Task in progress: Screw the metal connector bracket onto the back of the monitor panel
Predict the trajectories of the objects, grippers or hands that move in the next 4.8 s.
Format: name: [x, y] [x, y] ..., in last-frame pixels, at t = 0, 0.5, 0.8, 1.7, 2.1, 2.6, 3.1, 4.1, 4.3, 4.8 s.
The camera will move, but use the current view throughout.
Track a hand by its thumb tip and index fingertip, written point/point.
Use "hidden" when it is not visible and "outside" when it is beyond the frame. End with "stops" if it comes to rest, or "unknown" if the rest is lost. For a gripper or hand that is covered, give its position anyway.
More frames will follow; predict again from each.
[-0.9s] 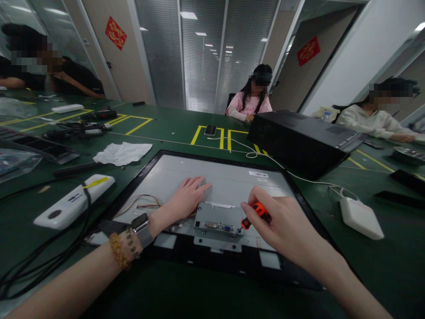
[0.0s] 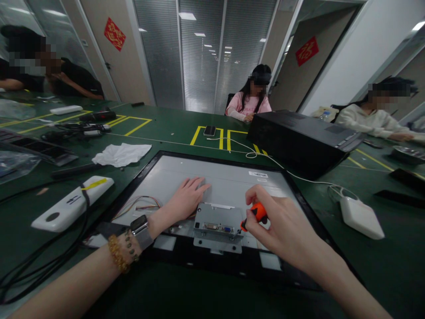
right hand: [247, 212]/[246, 207] [245, 210]/[247, 210] [249, 217]/[246, 214] [242, 207]/[246, 210] [252, 214]/[247, 217] [251, 219]/[249, 224] [239, 216]/[248, 217] [240, 215]/[247, 217] [251, 215]/[248, 220] [240, 217]/[249, 220]

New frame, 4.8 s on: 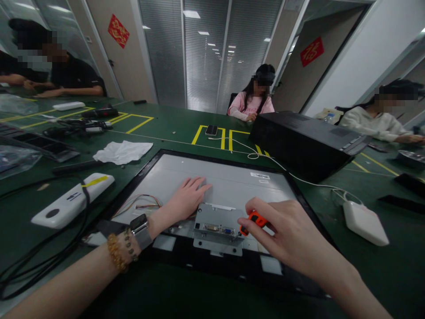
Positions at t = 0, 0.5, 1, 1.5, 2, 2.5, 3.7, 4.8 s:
right hand: [242, 220]/[251, 224] [253, 217]/[247, 217] [255, 219]/[250, 221] [247, 214]/[249, 215] [257, 213]/[251, 215] [244, 214]/[251, 216] [250, 213]/[244, 213] [240, 220]/[239, 209]

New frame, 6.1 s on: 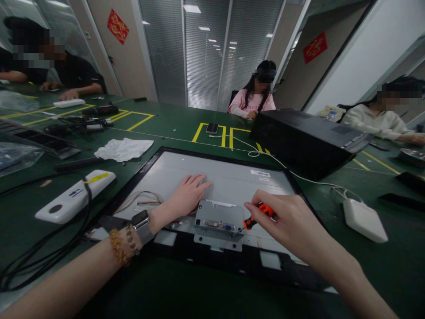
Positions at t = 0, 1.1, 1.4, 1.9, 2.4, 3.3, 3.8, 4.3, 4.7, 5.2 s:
right hand: [246, 205]/[256, 216] [246, 206]/[251, 216] [255, 208]/[250, 211] [255, 213]/[249, 210] [252, 214]/[247, 209] [249, 202]/[254, 211] [246, 204]/[254, 209] [256, 220]/[257, 223] [247, 210]/[249, 211] [244, 213]/[248, 211]

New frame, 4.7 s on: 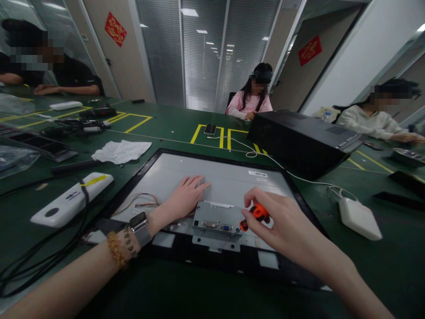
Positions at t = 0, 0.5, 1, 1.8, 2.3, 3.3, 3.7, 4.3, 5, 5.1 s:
orange and black screwdriver: [252, 217] [251, 216] [251, 215] [230, 218] [227, 220] [227, 220] [226, 220] [227, 221] stops
right hand: [243, 211]/[246, 211] [241, 213]/[245, 211] [240, 213]/[246, 212] [228, 215]/[230, 214] [227, 219]/[226, 215] [225, 218]/[226, 217] [232, 223]/[221, 216] [231, 222]/[221, 212] [226, 219]/[228, 217] [229, 217]/[227, 215]

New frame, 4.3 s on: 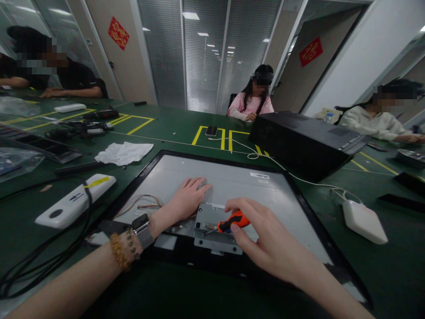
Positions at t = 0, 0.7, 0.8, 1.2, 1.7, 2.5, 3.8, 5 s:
orange and black screwdriver: [230, 223] [232, 222] [232, 222] [231, 221] [232, 222] [231, 223] [234, 222] [251, 214]
right hand: [234, 224]/[223, 214] [228, 221]/[230, 220] [232, 219]/[229, 218] [239, 227]/[229, 223] [234, 220]/[229, 222] [227, 225]/[228, 219] [236, 223]/[232, 218] [237, 204]/[247, 212]

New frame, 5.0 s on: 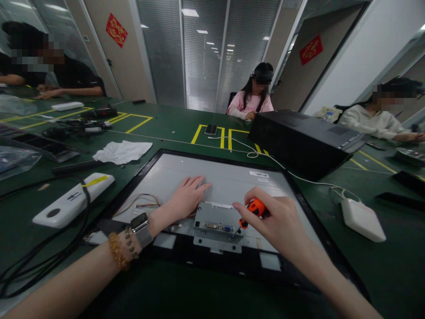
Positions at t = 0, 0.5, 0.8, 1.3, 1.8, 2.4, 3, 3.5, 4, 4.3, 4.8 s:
right hand: [236, 203]/[246, 211] [241, 209]/[232, 204] [248, 211]/[250, 219] [237, 214]/[250, 217] [240, 213]/[243, 211] [240, 215]/[240, 208] [250, 215]/[243, 215] [250, 213]/[246, 214] [251, 218]/[246, 215] [242, 211]/[249, 211] [243, 206]/[253, 212]

